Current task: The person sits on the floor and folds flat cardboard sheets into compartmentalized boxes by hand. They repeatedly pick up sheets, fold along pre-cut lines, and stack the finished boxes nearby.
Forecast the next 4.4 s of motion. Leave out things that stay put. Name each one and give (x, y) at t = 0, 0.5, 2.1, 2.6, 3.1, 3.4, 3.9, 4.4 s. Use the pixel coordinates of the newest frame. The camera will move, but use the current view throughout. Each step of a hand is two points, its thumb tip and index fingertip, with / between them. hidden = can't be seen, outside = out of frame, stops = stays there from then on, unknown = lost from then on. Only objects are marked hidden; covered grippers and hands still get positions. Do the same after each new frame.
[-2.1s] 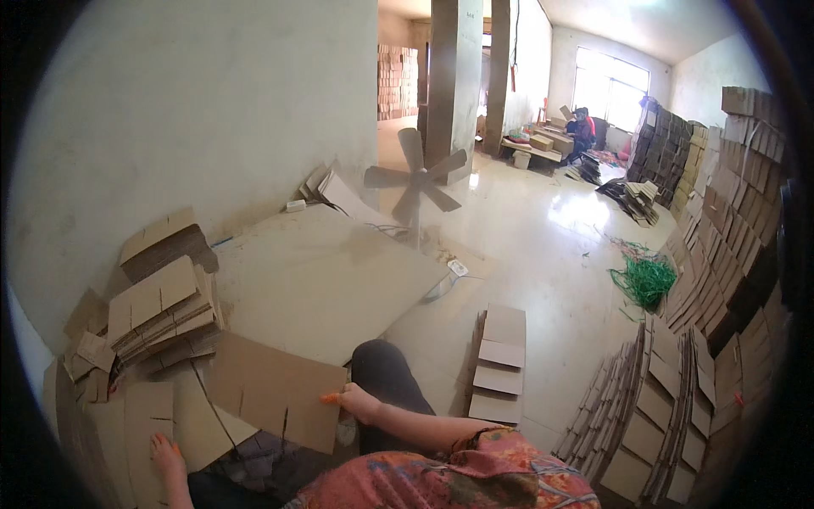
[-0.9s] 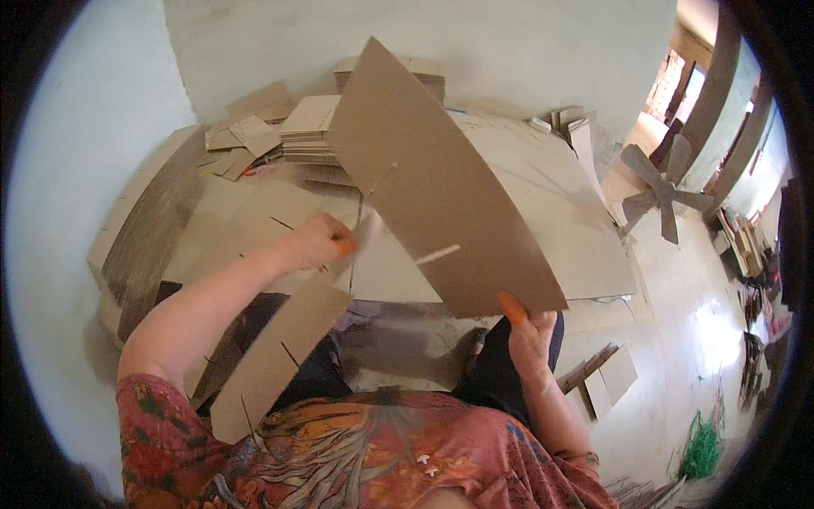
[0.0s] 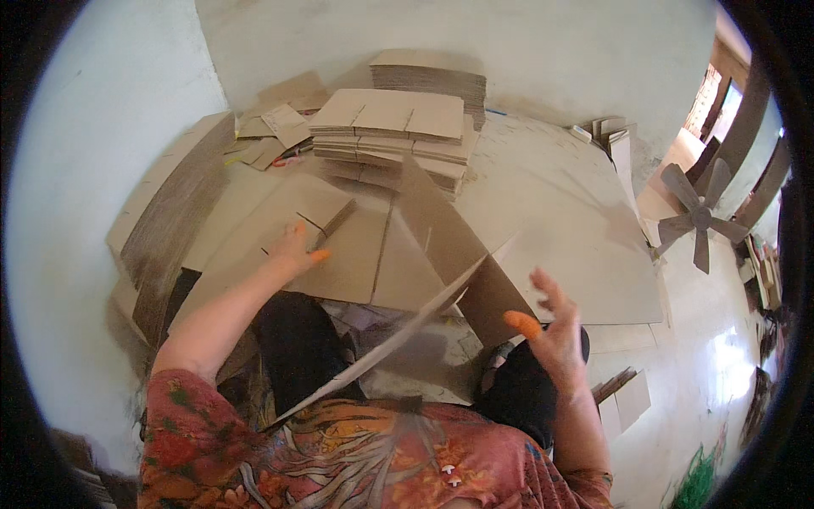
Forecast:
short slotted cardboard sheet: (460, 261) (456, 253) (537, 241) (570, 216) hidden hidden hidden (622, 251)
long slotted cardboard strip: (388, 341) (381, 355) (445, 316) (482, 288) (458, 304) stops
long slotted cardboard strip: (261, 248) (256, 251) (429, 278) (487, 252) (462, 269) (463, 256) (459, 256) (487, 255)
short slotted cardboard sheet: (388, 113) (388, 113) (394, 108) (400, 110) (589, 173) (619, 177) (588, 219) (567, 217)
left hand: (323, 249)/(305, 231) (302, 255)/(287, 247) (419, 157)/(412, 128) (418, 126)/(421, 121) (497, 236)/(502, 209) (454, 241)/(452, 236) (428, 239)/(431, 233) (480, 247)/(483, 224)
right hand: (509, 311)/(533, 275) (497, 280)/(489, 239) (576, 253)/(562, 223) (597, 218)/(596, 189) (631, 240)/(625, 228) (652, 271)/(649, 256) (622, 274)/(619, 269) (596, 289)/(600, 278)

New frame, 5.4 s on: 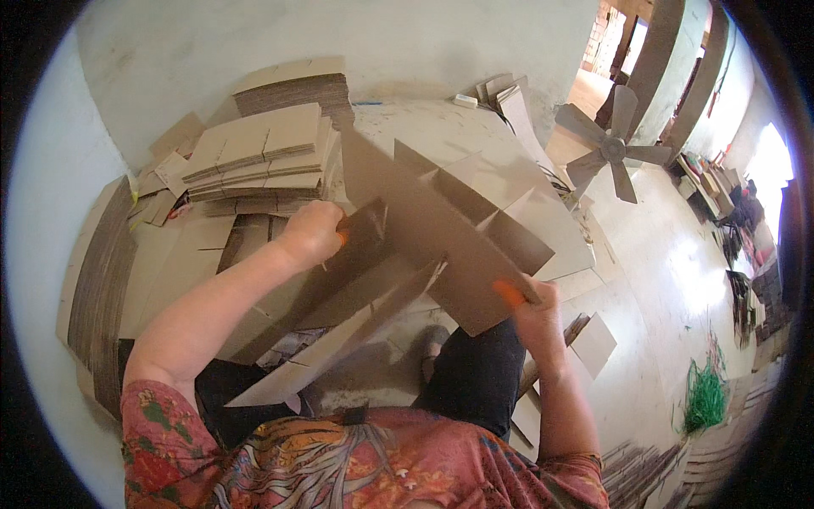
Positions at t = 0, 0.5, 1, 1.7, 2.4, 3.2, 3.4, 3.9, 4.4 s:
short slotted cardboard sheet: (473, 206) (451, 189) (465, 175) (465, 175) (465, 175) (465, 175) (476, 179) (496, 164) (487, 160)
long slotted cardboard strip: (356, 333) (368, 310) (343, 320) (343, 320) (343, 320) (347, 328) (357, 327) (386, 268) (315, 318)
long slotted cardboard strip: (331, 274) (303, 247) (277, 267) (277, 267) (277, 267) (277, 267) (319, 245) (327, 225) (270, 266)
short slotted cardboard sheet: (432, 229) (414, 223) (426, 212) (426, 212) (426, 212) (426, 212) (439, 210) (461, 187) (447, 182)
short slotted cardboard sheet: (254, 140) (251, 136) (254, 138) (326, 173) (384, 215) (377, 238) (387, 252) (406, 217) (357, 208)
short slotted cardboard sheet: hidden hidden hidden (214, 153) (214, 153) (214, 153) (214, 153) (242, 145) (244, 147)
left hand: (346, 234)/(337, 234) (295, 173)/(287, 158) (284, 159)/(284, 149) (330, 211)/(345, 193) (307, 181)/(307, 171) (361, 301)/(362, 291) (375, 302)/(369, 294) (278, 172)/(271, 154) (275, 165)/(276, 159)
right hand: (495, 287)/(496, 287) (474, 265)/(475, 263) (508, 239)/(522, 220) (445, 208)/(427, 206) (465, 291)/(461, 291) (463, 298)/(466, 298) (459, 301)/(463, 304) (479, 270)/(484, 267) (529, 265)/(542, 246)

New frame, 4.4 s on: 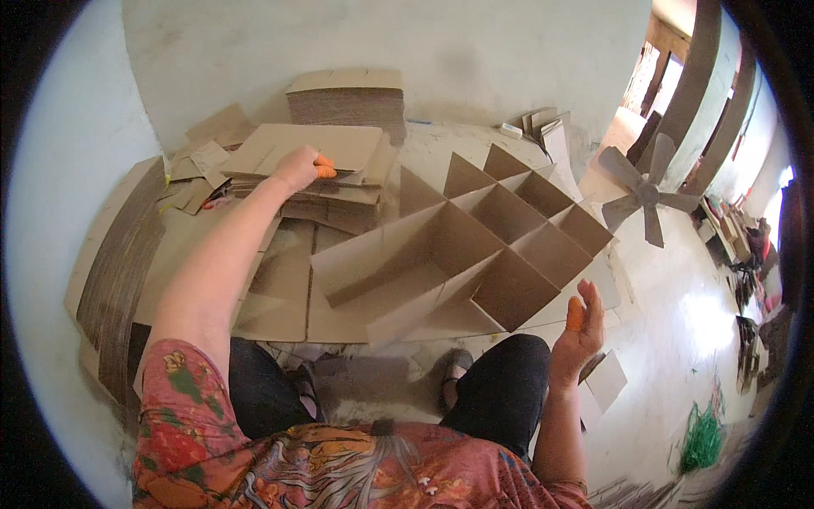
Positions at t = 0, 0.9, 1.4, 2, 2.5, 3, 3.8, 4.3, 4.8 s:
short slotted cardboard sheet: (547, 197) (547, 197) (547, 197) (547, 197) (547, 197) (553, 204) (535, 303) (692, 334) (568, 390)
long slotted cardboard strip: (445, 293) (445, 293) (445, 293) (445, 293) (445, 293) (460, 303) hidden hidden hidden
long slotted cardboard strip: (394, 244) (394, 244) (394, 244) (394, 244) (394, 244) (388, 261) hidden hidden hidden
short slotted cardboard sheet: (477, 244) (477, 244) (477, 244) (477, 244) (477, 244) (479, 265) hidden hidden hidden
short slotted cardboard sheet: (305, 150) (484, 222) (462, 222) (433, 252) (428, 277) (431, 293) hidden hidden hidden
left hand: (331, 172)/(332, 167) (343, 459)/(428, 402) unknown
right hand: (572, 301)/(587, 285) (558, 302)/(553, 288) (543, 301)/(538, 296) (514, 321)/(518, 307) (506, 334)/(512, 319) (478, 357)/(482, 344) (550, 356)/(555, 326) (626, 412)/(642, 390) (545, 414)/(552, 411)

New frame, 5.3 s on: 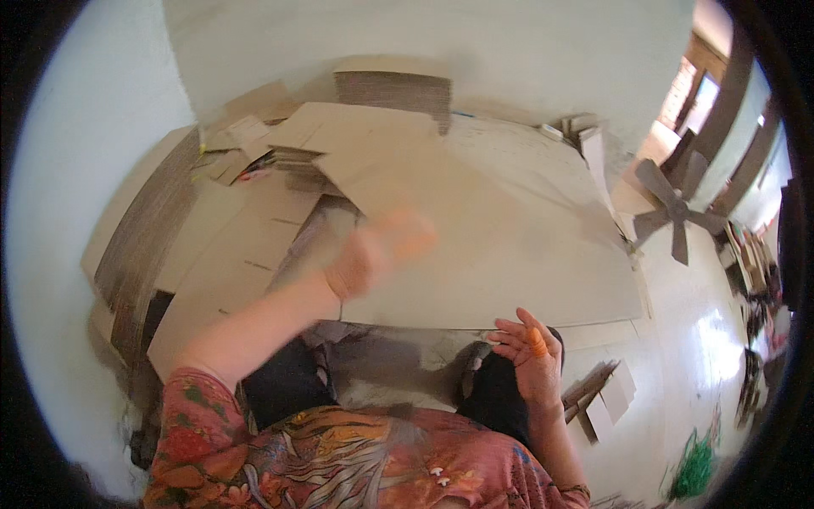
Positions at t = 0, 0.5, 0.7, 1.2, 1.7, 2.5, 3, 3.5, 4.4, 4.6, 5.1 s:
short slotted cardboard sheet: (394, 178) (457, 277) (438, 255) (429, 223) (425, 258) (420, 271) (430, 270) (410, 239) (512, 240) (535, 227) hidden
long slotted cardboard strip: (235, 274) (216, 291) (220, 307) (304, 377) (334, 364) (316, 406) (327, 410) (326, 404) (410, 335) (424, 325) (424, 333)
long slotted cardboard strip: hidden hidden hidden (218, 287) (218, 287) (220, 278) (231, 283) (293, 338) (396, 296) (431, 284) (423, 293)
short slotted cardboard sheet: (324, 127) (324, 127) (324, 127) (324, 127) (324, 127) (324, 127) (324, 127) (324, 127) (346, 130) (352, 128) (508, 188)
left hand: (403, 253)/(425, 239) (288, 256)/(271, 240) (281, 255)/(276, 250) (374, 306)/(375, 303) (387, 305)/(395, 305) (270, 270)/(259, 262) (264, 249)/(260, 249) (350, 259)/(353, 246) (383, 167)/(383, 134) (377, 158)/(377, 148) (461, 226)/(486, 203)
right hand: (527, 330)/(517, 320) (485, 348)/(485, 336) (484, 349)/(484, 337) (488, 322)/(488, 309) (485, 325)/(486, 327) (463, 305)/(457, 259) (479, 320)/(467, 282) (477, 315)/(464, 276) (544, 228)/(531, 205) (556, 215)/(554, 190) (559, 212)/(542, 203)

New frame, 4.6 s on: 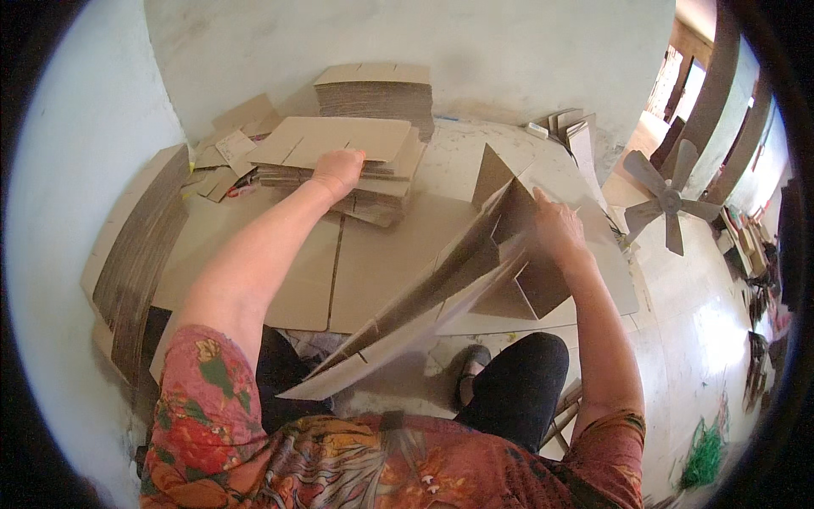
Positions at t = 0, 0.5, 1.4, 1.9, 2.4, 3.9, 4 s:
short slotted cardboard sheet: (519, 229) hidden hidden (579, 266) (537, 236) (546, 208) (546, 208)
long slotted cardboard strip: (407, 333) (399, 342) (399, 342) (399, 342) (397, 351) (441, 332) (441, 332)
long slotted cardboard strip: (413, 293) (400, 303) (378, 287) (392, 289) (398, 294) (411, 261) (411, 261)
short slotted cardboard sheet: (331, 143) (475, 195) (544, 220) (520, 250) (508, 261) (532, 238) (532, 238)
left hand: (358, 170)/(357, 160) (435, 235)/(458, 210) (348, 275)/(351, 266) (380, 278)/(381, 251) (423, 251)/(414, 235) (356, 151)/(355, 142) (361, 151)/(363, 141)
right hand: (539, 216)/(536, 191) (535, 214)/(520, 206) (583, 301)/(579, 295) (552, 313)/(556, 304) (537, 328)/(542, 314) (579, 271)/(593, 251) (575, 268)/(586, 247)

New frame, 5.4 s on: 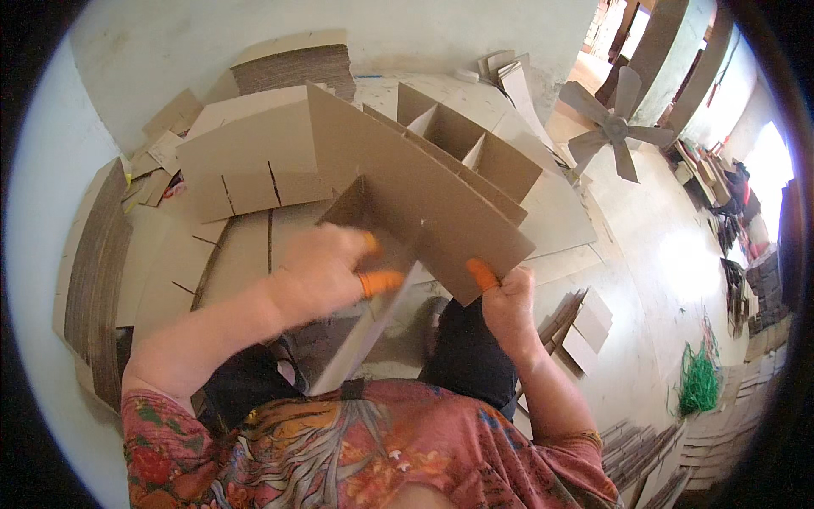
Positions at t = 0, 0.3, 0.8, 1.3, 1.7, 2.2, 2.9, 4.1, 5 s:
short slotted cardboard sheet: (468, 140) (468, 140) (488, 147) (490, 142) (489, 133) (496, 127) (470, 134) stops
long slotted cardboard strip: (369, 328) (369, 303) (356, 303) (393, 310) (412, 274) (422, 250) (360, 281) stops
long slotted cardboard strip: (341, 214) (341, 214) (330, 255) (337, 254) (345, 225) (361, 211) (308, 240) stops
short slotted cardboard sheet: (445, 159) (445, 159) (462, 171) (458, 172) (458, 163) (466, 151) (440, 153) stops
short slotted cardboard sheet: (407, 191) (416, 198) (422, 206) (417, 213) (428, 211) (442, 197) (377, 170) hidden hidden
short slotted cardboard sheet: (252, 172) (252, 172) (255, 184) (242, 231) (243, 278) (246, 297) (304, 203) (404, 200) (383, 199)
left hand: (384, 269)/(368, 253) (384, 269)/(377, 261) (335, 209)/(324, 197) (328, 202)/(315, 190) (279, 234)/(253, 197) (245, 283)/(224, 248) (232, 173)/(242, 135) (299, 63)/(321, 26) (307, 66)/(328, 41)
right hand: (473, 267)/(472, 263) (477, 269)/(481, 263) (497, 269)/(511, 224) (507, 263)/(494, 223) (500, 243)/(489, 210) (504, 229)/(496, 197) (441, 241)/(444, 191) (495, 303)/(499, 290) (477, 295)/(481, 278)

